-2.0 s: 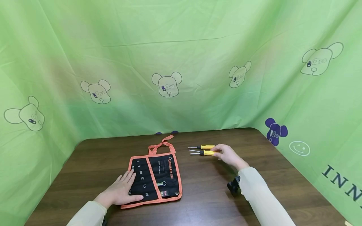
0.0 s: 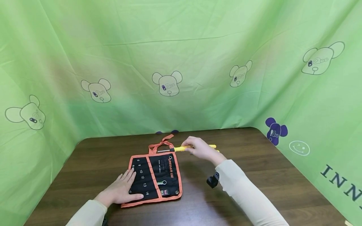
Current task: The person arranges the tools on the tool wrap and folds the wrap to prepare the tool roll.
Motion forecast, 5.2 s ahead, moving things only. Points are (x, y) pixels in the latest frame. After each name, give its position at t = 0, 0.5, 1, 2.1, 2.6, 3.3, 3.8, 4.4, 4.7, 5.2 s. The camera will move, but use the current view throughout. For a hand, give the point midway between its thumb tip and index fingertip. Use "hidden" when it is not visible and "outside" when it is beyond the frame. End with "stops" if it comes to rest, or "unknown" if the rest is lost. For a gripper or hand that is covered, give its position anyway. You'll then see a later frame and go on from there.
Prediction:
yellow-handled screwdriver: (175, 149) (171, 159) (170, 167) (165, 173) (160, 173) (159, 174) stops
right hand: (193, 148) (189, 158) (187, 165) (182, 171) (177, 171) (174, 172) (172, 172) (170, 169) (172, 155) (187, 137)

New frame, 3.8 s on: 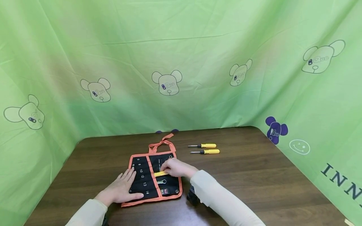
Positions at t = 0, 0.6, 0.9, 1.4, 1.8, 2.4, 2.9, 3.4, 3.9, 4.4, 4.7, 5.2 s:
yellow-handled screwdriver: (205, 151) (205, 151) (205, 151) (205, 151) (205, 151) (205, 151) (205, 151) (205, 152) (206, 152) (206, 153) (205, 147) (197, 139)
right hand: (172, 172) (170, 169) (172, 154) (186, 136) (198, 131) (213, 135) (219, 144) (220, 149) (221, 152) (222, 152) (221, 147) (214, 139)

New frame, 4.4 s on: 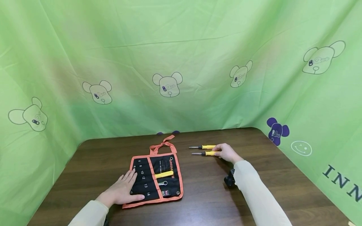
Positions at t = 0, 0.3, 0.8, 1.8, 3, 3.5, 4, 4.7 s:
yellow-handled screwdriver: (206, 154) (206, 148) (198, 140) (177, 144) (168, 164) (169, 166) (166, 167) (160, 168)
right hand: (223, 153) (222, 149) (215, 140) (194, 143) (185, 162) (185, 163) (183, 165) (175, 167)

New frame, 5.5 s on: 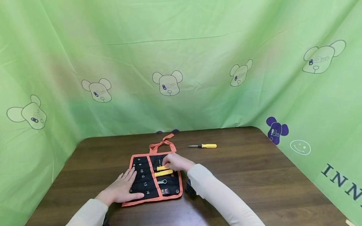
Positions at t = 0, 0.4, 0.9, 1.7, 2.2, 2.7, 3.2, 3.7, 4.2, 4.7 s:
right hand: (173, 166) (171, 167) (170, 165) (184, 131) (199, 125) (212, 129) (218, 136) (219, 143) (219, 147) (220, 147)

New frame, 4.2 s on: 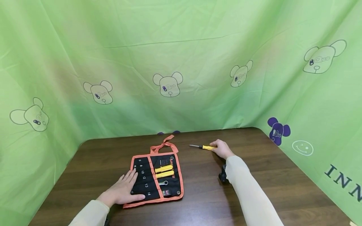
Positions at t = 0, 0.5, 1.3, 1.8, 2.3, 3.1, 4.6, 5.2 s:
yellow-handled screwdriver: (204, 148) (204, 147) (204, 138) (200, 133) (192, 129) (177, 136) (169, 160) (163, 162)
right hand: (220, 148) (221, 148) (221, 140) (217, 134) (209, 130) (195, 137) (186, 157) (179, 160)

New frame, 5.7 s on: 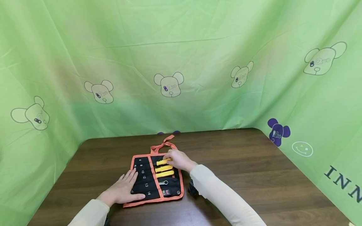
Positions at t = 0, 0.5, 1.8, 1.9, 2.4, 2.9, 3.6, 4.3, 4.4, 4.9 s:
black tool wrap with orange trim: (156, 178) (156, 178) (156, 178) (156, 178) (156, 178) (155, 178) (154, 174) stops
right hand: (174, 161) (174, 161) (171, 160) (173, 159) (179, 182) (189, 197) (189, 184) (186, 166) (186, 164) (182, 168)

